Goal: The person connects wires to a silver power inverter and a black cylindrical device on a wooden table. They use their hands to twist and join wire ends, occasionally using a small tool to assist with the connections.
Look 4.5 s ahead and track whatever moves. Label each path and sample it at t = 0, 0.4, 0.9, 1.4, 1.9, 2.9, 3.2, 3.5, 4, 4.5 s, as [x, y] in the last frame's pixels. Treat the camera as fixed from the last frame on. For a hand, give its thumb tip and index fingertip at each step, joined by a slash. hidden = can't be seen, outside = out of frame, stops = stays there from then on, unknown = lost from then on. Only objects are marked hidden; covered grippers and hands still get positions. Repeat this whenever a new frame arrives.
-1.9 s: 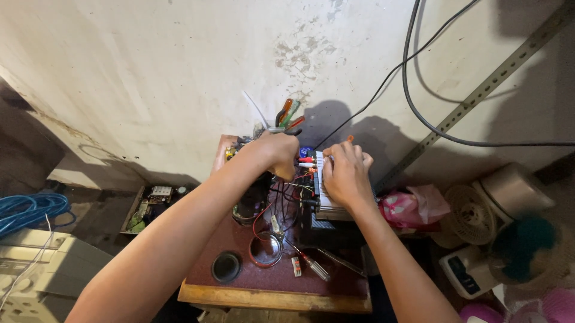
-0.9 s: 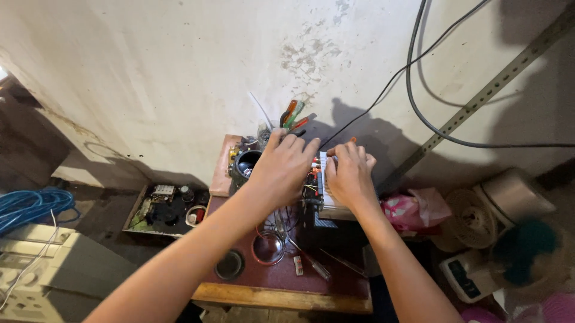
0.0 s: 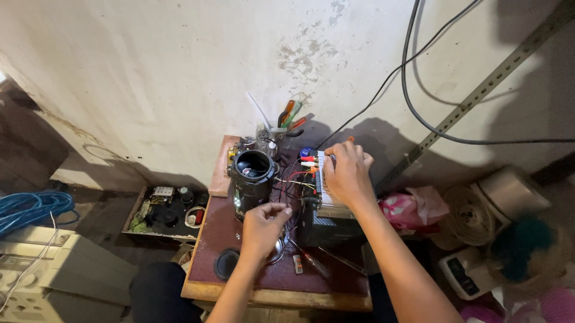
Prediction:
left hand: [290, 213]/[287, 208] [289, 208]/[288, 205] [287, 202]/[286, 200] [289, 200]/[289, 201] [288, 201]/[288, 200] [287, 205]/[289, 200] [284, 215]/[289, 209] [288, 222]/[292, 221] stops
right hand: [327, 161]/[328, 156] [327, 160]/[328, 156] [330, 161]/[330, 157] [310, 226]/[309, 211] [298, 226]/[296, 219] [290, 214]/[290, 214] [292, 213]/[290, 213] [294, 212]/[290, 213] stops

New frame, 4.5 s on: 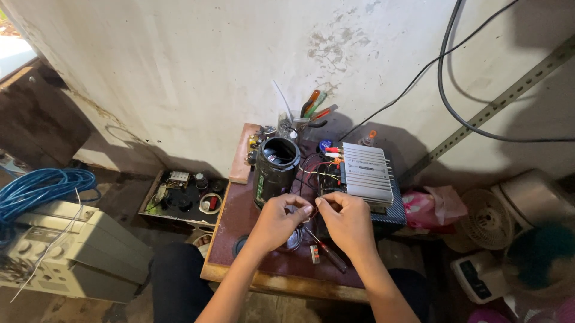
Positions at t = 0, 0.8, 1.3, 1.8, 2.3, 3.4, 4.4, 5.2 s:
left hand: [310, 210]/[313, 208] [304, 208]/[308, 213] [306, 210]/[312, 198] [304, 209]/[307, 194] [306, 222]/[304, 204] [310, 204]/[308, 198] [309, 207]/[307, 201] [306, 207]/[304, 201]
right hand: [322, 201]/[316, 201] [319, 199]/[316, 200] [316, 197]/[313, 198] [318, 197]/[314, 198] [321, 190]/[318, 196] [324, 178]/[324, 187] [345, 141]/[342, 141] [326, 147]/[327, 155]

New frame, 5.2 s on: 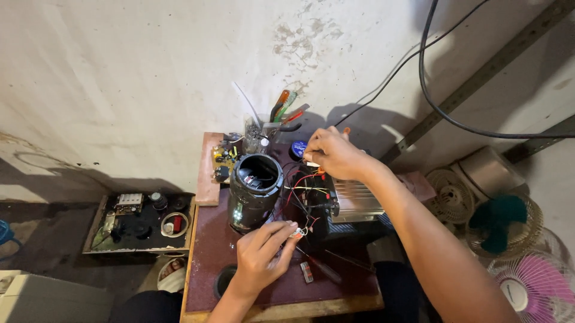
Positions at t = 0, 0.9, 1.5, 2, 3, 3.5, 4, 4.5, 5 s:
left hand: [299, 234]/[295, 228] [286, 238]/[296, 227] [222, 209]/[220, 191] [218, 203]/[231, 197] [220, 193]/[233, 181] [220, 194]/[235, 182] [220, 193]/[238, 179] [286, 181]/[287, 168] [317, 177]/[312, 172]
right hand: [306, 155]/[307, 164] [308, 167]/[302, 147] [328, 152]/[318, 144] [335, 144]/[319, 141] [337, 142]/[320, 141] [338, 140]/[320, 142] [338, 141]/[319, 143] [342, 139]/[320, 144] [346, 132]/[323, 145]

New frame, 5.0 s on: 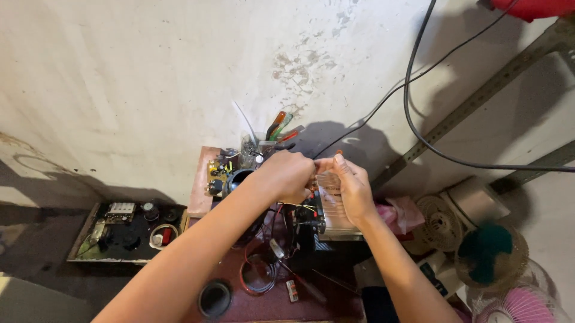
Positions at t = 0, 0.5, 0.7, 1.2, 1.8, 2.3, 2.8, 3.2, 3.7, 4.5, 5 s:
left hand: [308, 196]/[303, 190] [309, 200]/[303, 198] [311, 204]/[306, 203] [307, 201]/[303, 199] [301, 182]/[306, 180] [287, 143]/[272, 132] [304, 164]/[282, 160] [301, 165]/[280, 162] stops

